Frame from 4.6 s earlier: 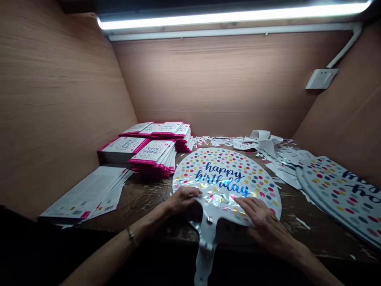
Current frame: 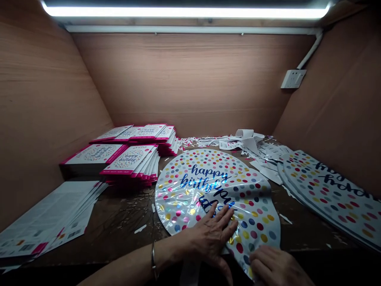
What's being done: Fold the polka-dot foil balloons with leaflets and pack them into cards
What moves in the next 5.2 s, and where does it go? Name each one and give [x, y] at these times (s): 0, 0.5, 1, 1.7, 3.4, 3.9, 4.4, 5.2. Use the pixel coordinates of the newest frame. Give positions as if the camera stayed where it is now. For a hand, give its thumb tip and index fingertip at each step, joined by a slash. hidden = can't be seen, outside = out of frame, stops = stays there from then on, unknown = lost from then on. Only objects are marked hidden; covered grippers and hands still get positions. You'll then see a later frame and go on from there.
polka-dot foil birthday balloon: [245, 216] [243, 226] [240, 209] [237, 187] hidden hidden [276, 196] [257, 198]
white and pink card sleeve: [46, 216] [46, 216] [46, 216] [46, 216] [36, 229] [115, 204] [213, 210] [208, 205]
left hand: [237, 285]/[242, 220] [241, 269]/[247, 241] unknown

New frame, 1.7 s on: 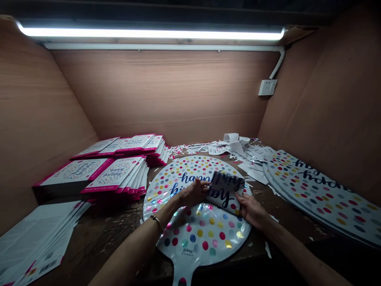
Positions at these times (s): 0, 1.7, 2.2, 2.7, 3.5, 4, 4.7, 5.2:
polka-dot foil birthday balloon: [226, 192] hidden hidden [264, 197] [246, 201] [239, 204] [228, 215] [218, 206]
white and pink card sleeve: [27, 238] [3, 266] [97, 224] [203, 218] [198, 214] [197, 216] [197, 208] [195, 209]
left hand: [219, 186]/[220, 191] outside/[21, 271] outside [235, 248]/[229, 234] [248, 243]/[235, 229] [241, 235]/[235, 233] [188, 219]/[187, 202] [183, 232]/[183, 203]

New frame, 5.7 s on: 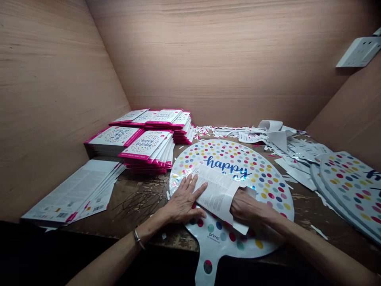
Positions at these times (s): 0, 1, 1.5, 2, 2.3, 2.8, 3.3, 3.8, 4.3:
white and pink card sleeve: [219, 195] [228, 199] [228, 202] [230, 200] [231, 202] [237, 205] [244, 210] [242, 199] [239, 224]
left hand: [206, 218]/[207, 185] [266, 248]/[252, 198] [266, 251]/[252, 199] [259, 237]/[250, 200] [262, 248]/[252, 200] unknown
right hand: [228, 209]/[223, 206] [255, 225]/[255, 226] [256, 216]/[255, 219] [260, 226]/[255, 226] [274, 206]/[271, 212] outside [277, 254]/[267, 252] [260, 220]/[263, 222] [274, 280]/[258, 262]

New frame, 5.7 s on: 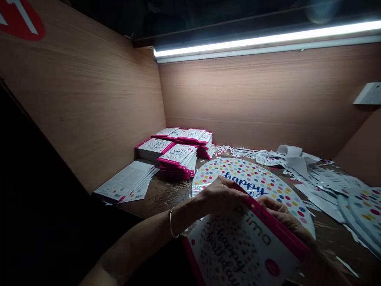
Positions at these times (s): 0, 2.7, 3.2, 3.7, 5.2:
white and pink card sleeve: [238, 246] [198, 132] stops
left hand: [255, 201]/[250, 200] [201, 142]/[200, 137] [216, 148]/[215, 147] [232, 163]/[231, 156] [205, 194]/[210, 197]

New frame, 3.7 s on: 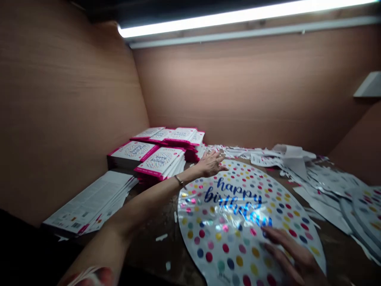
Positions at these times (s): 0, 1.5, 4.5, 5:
polka-dot foil birthday balloon: [241, 213] [243, 214] [273, 239] [268, 240]
left hand: [225, 171]/[223, 161] [193, 214]/[199, 216] outside [261, 252]/[259, 261]

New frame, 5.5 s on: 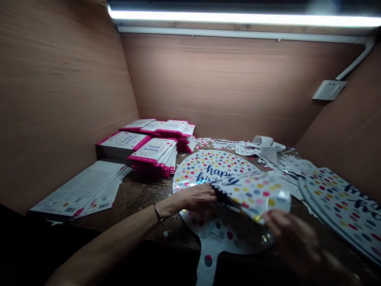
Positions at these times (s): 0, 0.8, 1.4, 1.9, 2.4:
polka-dot foil birthday balloon: [250, 195] [248, 214] [247, 222] [244, 205] [248, 214]
left hand: [216, 210]/[216, 210] [236, 248]/[246, 228] [239, 260]/[246, 241] [221, 196]/[222, 198] [247, 199]/[240, 204]
right hand: [278, 235]/[261, 222] [255, 262]/[249, 266] [245, 194]/[240, 183] [261, 184]/[254, 171] [241, 231]/[226, 221]

